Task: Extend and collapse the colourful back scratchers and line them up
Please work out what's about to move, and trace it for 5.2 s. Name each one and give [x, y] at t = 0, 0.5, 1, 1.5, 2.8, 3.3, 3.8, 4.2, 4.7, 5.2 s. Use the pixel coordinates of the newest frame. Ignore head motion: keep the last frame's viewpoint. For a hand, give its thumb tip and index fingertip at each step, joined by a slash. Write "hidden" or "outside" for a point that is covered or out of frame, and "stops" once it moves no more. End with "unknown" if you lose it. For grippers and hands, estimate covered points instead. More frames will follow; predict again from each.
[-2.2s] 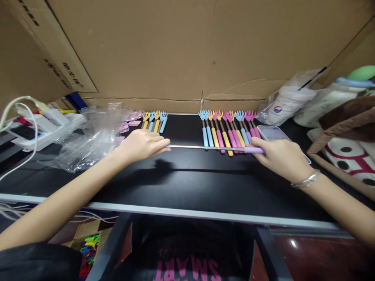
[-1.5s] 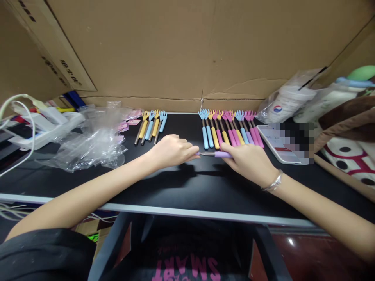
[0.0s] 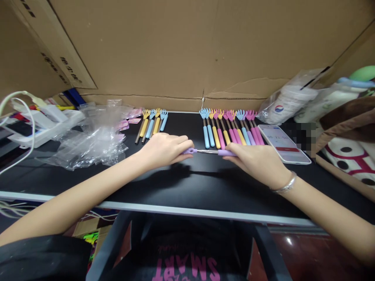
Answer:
purple telescopic back scratcher: [210, 152] [214, 145] [217, 135] [216, 140] [216, 137] [217, 138] [215, 145] [214, 147] [211, 155] [212, 152]
left hand: [193, 154]/[185, 148] [158, 144]/[151, 138] [125, 132]/[120, 131] [113, 132]/[102, 133] [140, 130]/[132, 131] [147, 135]/[138, 135] [173, 142]/[162, 142] [185, 145]/[174, 145] [202, 155]/[190, 153] [203, 150]/[190, 151]
right hand: [224, 158]/[230, 152] [262, 152]/[274, 152] [301, 150]/[316, 149] [311, 148]/[322, 150] [286, 139]/[295, 141] [281, 140]/[285, 139] [256, 147]/[259, 145] [243, 147]/[242, 145] [218, 152]/[218, 152] [220, 149]/[222, 147]

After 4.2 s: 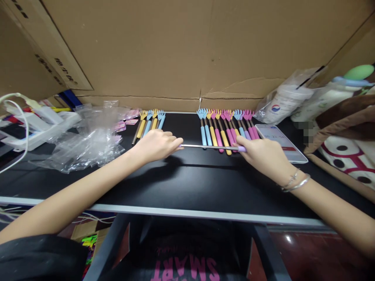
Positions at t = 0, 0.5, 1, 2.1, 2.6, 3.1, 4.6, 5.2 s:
purple telescopic back scratcher: [211, 148] [208, 155] [209, 152] [213, 138] [214, 137] [210, 145] [209, 146] [216, 129]
left hand: [182, 145]/[171, 145] [199, 155]/[188, 154] [200, 151]/[187, 151] [114, 133]/[106, 134] [119, 130]/[115, 131] [159, 142]/[150, 143] [186, 145]/[175, 146] [131, 125]/[123, 125]
right hand: [240, 147]/[240, 145] [215, 153]/[215, 152] [217, 150]/[219, 148] [307, 150]/[312, 142] [297, 144]/[303, 145] [255, 146]/[257, 145] [233, 147]/[233, 143] [303, 143]/[303, 141]

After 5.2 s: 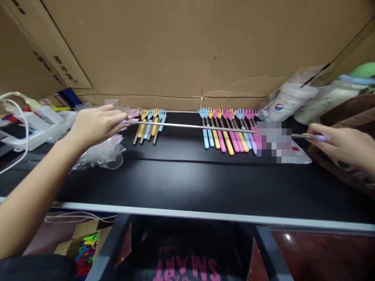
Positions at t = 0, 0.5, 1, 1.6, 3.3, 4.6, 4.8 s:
purple telescopic back scratcher: [219, 129] [218, 134] [213, 138] [213, 152] [215, 133] stops
left hand: [132, 124]/[124, 124] [125, 129]/[118, 130] unknown
right hand: [307, 143]/[307, 141] [307, 146]/[306, 141] [272, 144]/[272, 143] [227, 152]/[224, 151] [298, 142]/[303, 145] [287, 145]/[290, 145] [281, 144]/[286, 144]

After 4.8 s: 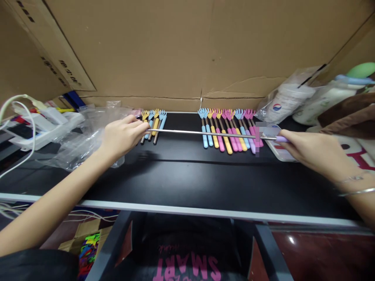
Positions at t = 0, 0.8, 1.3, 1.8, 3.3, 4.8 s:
purple telescopic back scratcher: [214, 134] [209, 147] [208, 146] [208, 148] [211, 135] [210, 138]
left hand: [149, 130]/[145, 132] [199, 149]/[189, 149] [195, 147]/[191, 144] [195, 150]/[187, 147] [119, 134]/[115, 130] [146, 135]/[144, 132]
right hand: [278, 143]/[283, 143] [215, 150]/[225, 150] [218, 151]/[222, 148] [219, 152]/[227, 149] [307, 143]/[313, 143] [273, 146]/[280, 147]

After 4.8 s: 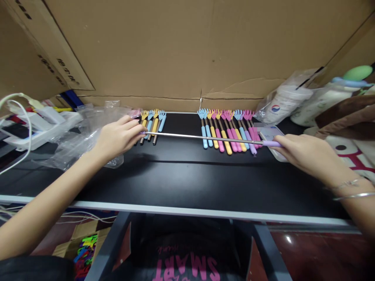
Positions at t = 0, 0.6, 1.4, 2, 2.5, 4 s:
purple telescopic back scratcher: [210, 138] [212, 144] [213, 142] [213, 143] [214, 144] [207, 151]
left hand: [146, 134]/[144, 132] [173, 141]/[169, 141] [177, 142]/[174, 140] [174, 142]/[170, 137] [176, 143]/[176, 138] [201, 152]/[193, 150]
right hand: [273, 147]/[279, 148] [252, 150]/[257, 149] [248, 148]/[251, 146] [250, 151]/[252, 146] [249, 152]/[252, 149] [212, 154]/[213, 150]

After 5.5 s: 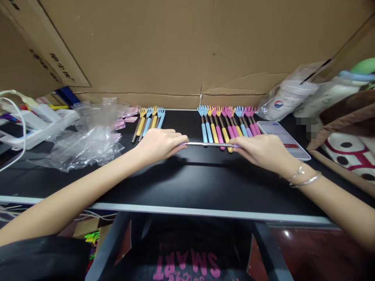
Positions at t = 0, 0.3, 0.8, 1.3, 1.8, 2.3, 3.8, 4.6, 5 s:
purple telescopic back scratcher: [210, 144] [212, 140] [214, 133] [215, 133] [214, 131] [210, 133] [214, 133] [220, 139] [216, 144]
left hand: [186, 144]/[180, 143] [163, 140]/[158, 140] [142, 134]/[138, 133] [125, 134]/[121, 132] [123, 132]/[120, 128] [144, 132]/[138, 131] [140, 131]/[139, 128] [159, 137]/[157, 134] [179, 143]/[175, 140]
right hand: [234, 149]/[233, 145] [257, 145]/[254, 140] [284, 139]/[283, 133] [308, 139]/[304, 134] [307, 139]/[302, 135] [278, 142]/[274, 138] [291, 142]/[288, 138] [279, 148]/[272, 143] [252, 151]/[248, 148]

